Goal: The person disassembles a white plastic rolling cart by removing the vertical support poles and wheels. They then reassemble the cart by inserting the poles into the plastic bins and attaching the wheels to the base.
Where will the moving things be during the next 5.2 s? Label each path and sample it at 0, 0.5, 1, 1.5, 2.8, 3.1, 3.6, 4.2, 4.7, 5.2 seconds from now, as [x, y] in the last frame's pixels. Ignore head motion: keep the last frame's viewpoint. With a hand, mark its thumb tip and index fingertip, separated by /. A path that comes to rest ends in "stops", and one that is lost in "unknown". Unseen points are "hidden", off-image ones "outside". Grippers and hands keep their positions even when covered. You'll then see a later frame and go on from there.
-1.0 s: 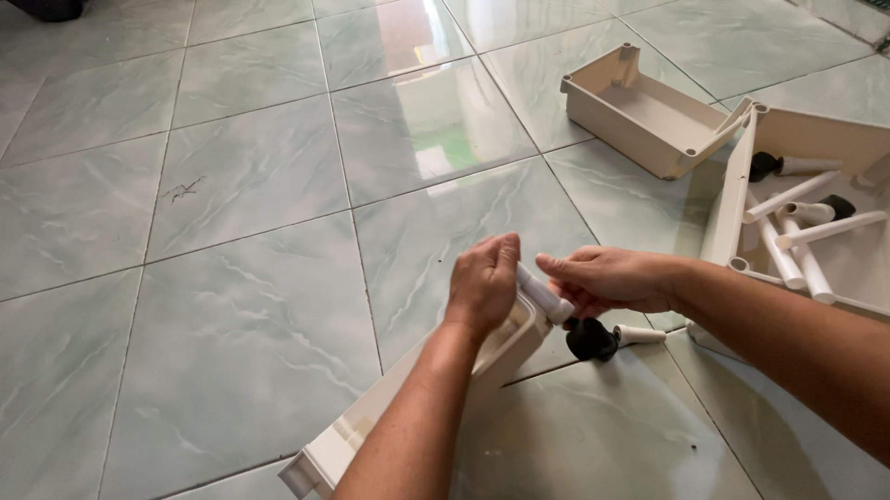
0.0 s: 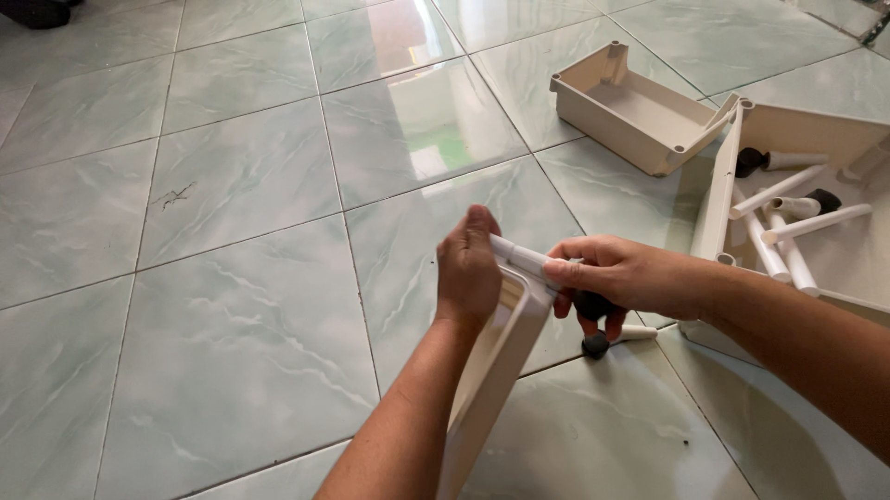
white plastic cart bin: [487, 372] [511, 381] [478, 383] [499, 379] [536, 387] [543, 384] [439, 220] [428, 136] [419, 113] [398, 129]
black caster wheel with white stem: [590, 301] [581, 264] [592, 326] [598, 312] [646, 310] [632, 282] [617, 254] [570, 243] [574, 217] [567, 232]
left hand: [474, 202]/[495, 244] [479, 205]/[497, 243] [519, 213]/[519, 246] [515, 204]/[519, 235] [529, 213]/[524, 246] [492, 229]/[521, 270] [380, 259]/[427, 247] [340, 185]/[392, 194] [317, 167]/[373, 162] [321, 181]/[371, 187]
right hand: [552, 259]/[551, 288] [547, 270]/[561, 258] [547, 295]/[549, 298] [553, 283]/[562, 302] [581, 280]/[595, 303] [559, 277]/[576, 289] [590, 213]/[583, 237] [557, 201]/[550, 218] [559, 179]/[544, 207] [547, 193]/[550, 226]

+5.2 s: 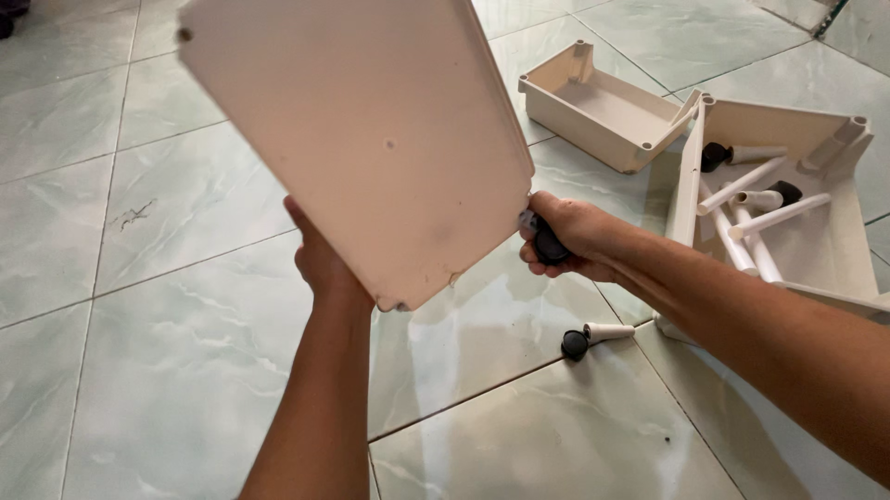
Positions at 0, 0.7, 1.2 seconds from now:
white plastic cart bin: [369, 142] [476, 196] [465, 173]
black caster wheel with white stem: [547, 240] [529, 304] [470, 282]
left hand: [290, 197]/[345, 201] [408, 180]/[430, 199] [408, 197]/[404, 207]
right hand: [525, 202]/[529, 235] [489, 265]/[503, 298] [446, 235]/[445, 270]

